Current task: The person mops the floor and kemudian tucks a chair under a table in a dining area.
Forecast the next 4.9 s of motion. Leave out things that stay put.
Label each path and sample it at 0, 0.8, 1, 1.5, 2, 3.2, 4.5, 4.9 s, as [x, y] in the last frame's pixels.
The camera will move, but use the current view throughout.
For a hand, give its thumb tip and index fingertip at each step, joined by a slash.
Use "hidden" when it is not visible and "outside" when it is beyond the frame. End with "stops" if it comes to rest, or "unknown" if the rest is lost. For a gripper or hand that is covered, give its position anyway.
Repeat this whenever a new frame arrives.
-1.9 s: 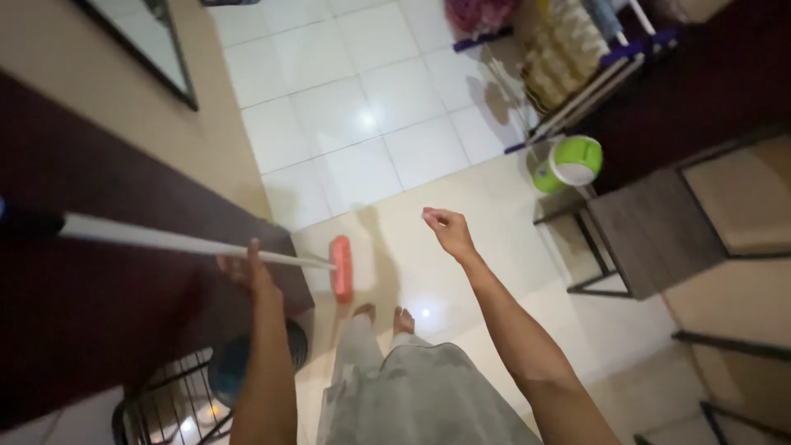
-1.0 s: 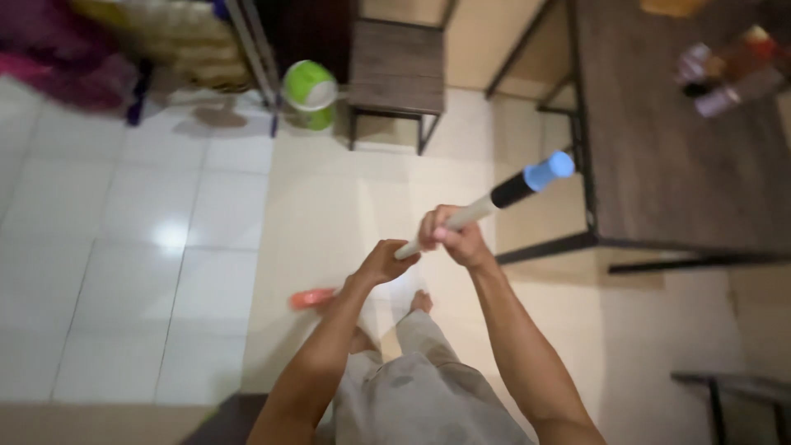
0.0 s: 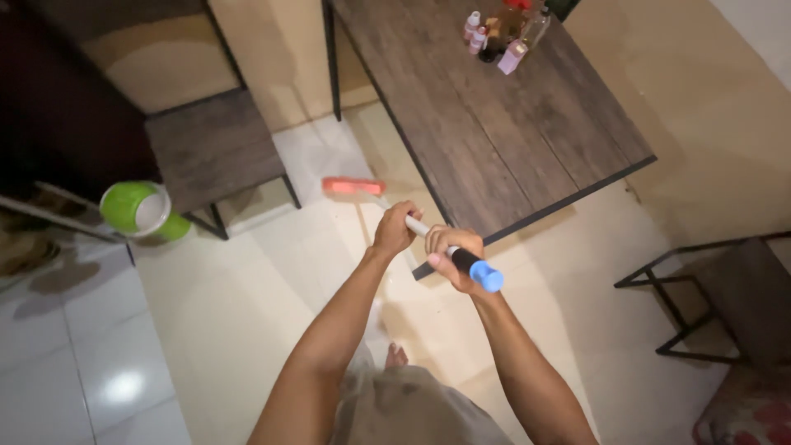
red broom with white handle and blue tip: [414, 225] [374, 144] [385, 145] [408, 130] [410, 174] [437, 337] [570, 403] outside
left hand: [422, 212]/[413, 218] [386, 168]/[382, 150] [398, 176]/[393, 169] [409, 162]/[411, 156] [409, 198]/[413, 186] [432, 341]/[429, 334] [542, 385]/[540, 386] [618, 424]/[607, 422]
right hand: [427, 256]/[443, 263] [367, 158]/[371, 156] [384, 138]/[385, 140] [414, 125]/[417, 129] [404, 175]/[410, 181] [466, 345]/[458, 365] [618, 443]/outside outside

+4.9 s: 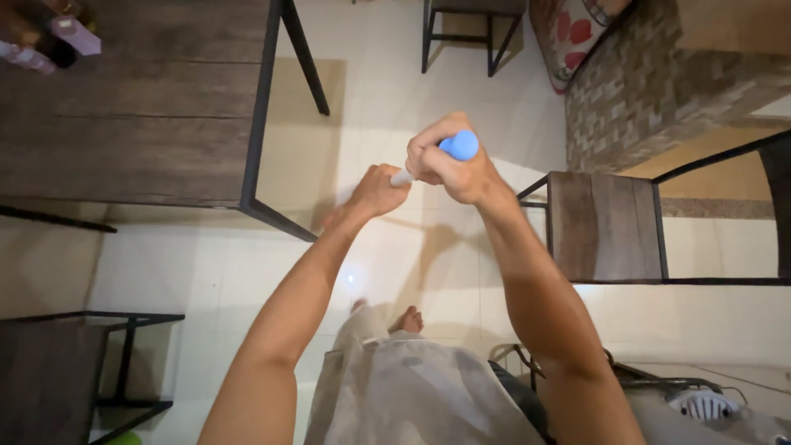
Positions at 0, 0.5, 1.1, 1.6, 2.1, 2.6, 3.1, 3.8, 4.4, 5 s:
red broom with white handle and blue tip: [399, 179] [369, 114] outside outside outside outside outside outside outside outside
left hand: [404, 186]/[403, 191] [376, 127]/[370, 130] [410, 16]/[407, 20] outside outside outside outside outside outside outside
right hand: [428, 164]/[439, 176] [391, 95]/[401, 100] outside outside outside outside outside outside outside outside

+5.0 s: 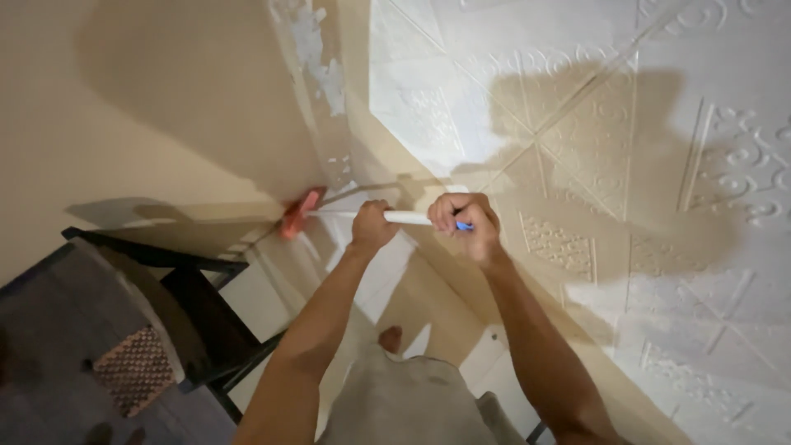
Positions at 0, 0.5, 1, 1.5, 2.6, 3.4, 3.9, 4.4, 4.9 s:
red broom with white handle and blue tip: [394, 216] [417, 221] [454, 255] [444, 256] [452, 311] outside [507, 377] [430, 352] [459, 354]
left hand: [399, 220]/[393, 215] [416, 226]/[412, 221] [448, 260]/[445, 261] [432, 251]/[433, 244] [435, 298]/[430, 297] outside [473, 352]/[475, 345] [419, 333]/[414, 331] [446, 332]/[444, 334]
right hand: [465, 215]/[456, 229] [509, 204]/[496, 233] [528, 227]/[519, 257] [515, 291]/[507, 298] [528, 361]/[524, 365] outside outside [501, 426]/[491, 424] outside

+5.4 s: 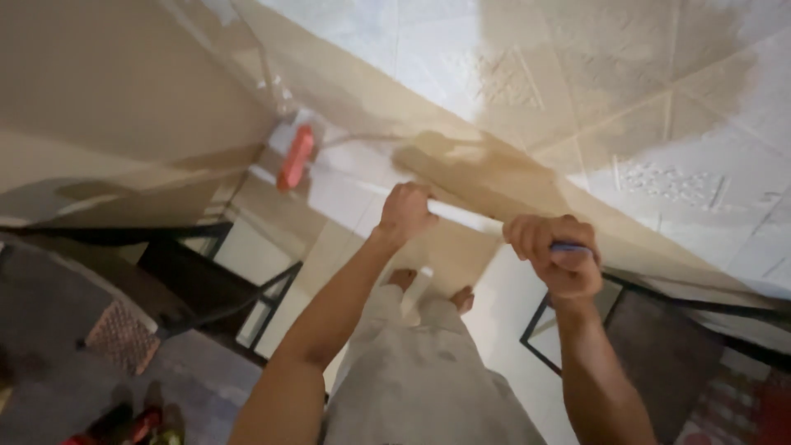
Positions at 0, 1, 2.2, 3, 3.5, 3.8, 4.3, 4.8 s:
red broom with white handle and blue tip: [439, 209] [473, 227] [583, 238] [508, 251] [489, 253] [474, 243] [373, 210] [497, 230]
left hand: [432, 212]/[433, 202] [452, 221]/[460, 210] [545, 227]/[534, 209] [482, 251]/[481, 249] [468, 254]/[468, 257] [458, 245]/[459, 235] [368, 203]/[360, 206] [479, 240]/[481, 232]
right hand: [558, 255]/[548, 258] [623, 298]/[599, 299] outside/[777, 309] [675, 289]/[649, 305] [643, 289]/[620, 308] [640, 304]/[614, 315] [441, 244]/[439, 249] [602, 255]/[601, 272]

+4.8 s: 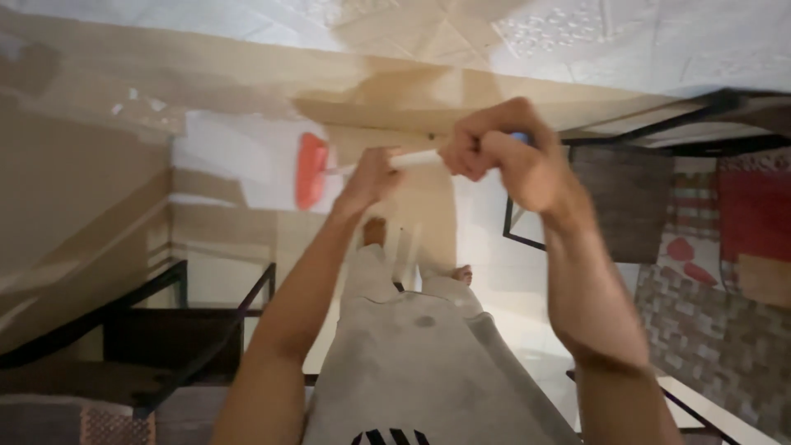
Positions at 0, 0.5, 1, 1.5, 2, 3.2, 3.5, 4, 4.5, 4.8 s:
red broom with white handle and blue tip: [402, 161] [457, 160] [427, 161] [541, 194] [343, 183] [436, 162] [426, 177] [631, 197] [768, 255] [642, 262]
left hand: [403, 172]/[403, 163] [441, 172]/[441, 166] [412, 168]/[417, 160] [517, 197]/[511, 193] [336, 183]/[331, 177] [424, 164]/[424, 148] [411, 158]/[400, 159] [579, 184]/[580, 173] [694, 222]/[679, 222] [583, 240]/[581, 230]
right hand: [482, 152]/[490, 169] [661, 187]/[636, 199] [536, 173]/[528, 190] [748, 247]/[734, 260] [438, 193]/[416, 188] [591, 159]/[580, 177] [521, 188]/[512, 189] [778, 197]/[771, 211] outside outside/[786, 315]

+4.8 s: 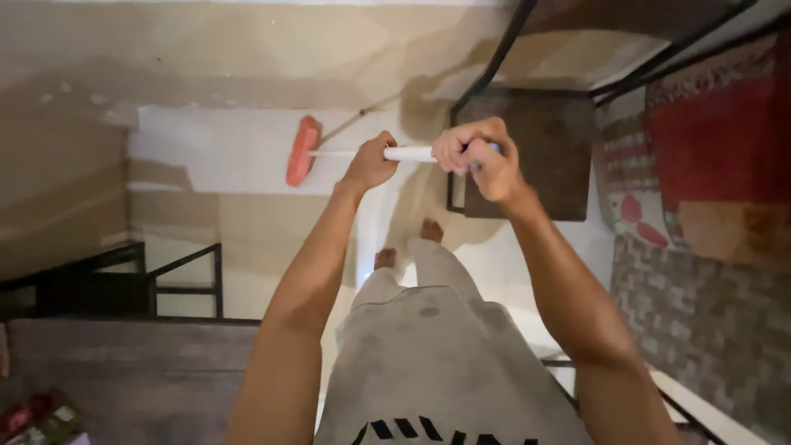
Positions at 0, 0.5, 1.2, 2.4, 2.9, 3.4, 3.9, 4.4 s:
red broom with white handle and blue tip: [395, 153] [452, 226] [462, 248] [536, 401] [464, 337] [471, 392] outside [441, 379]
left hand: [394, 157]/[394, 147] [461, 218]/[460, 210] [458, 228]/[461, 223] [516, 366]/[503, 355] [453, 301]/[449, 297] [458, 356]/[460, 355] outside [431, 334]/[433, 330]
right hand: [468, 159]/[469, 168] [540, 268]/[533, 284] [532, 316]/[520, 325] outside outside outside outside outside

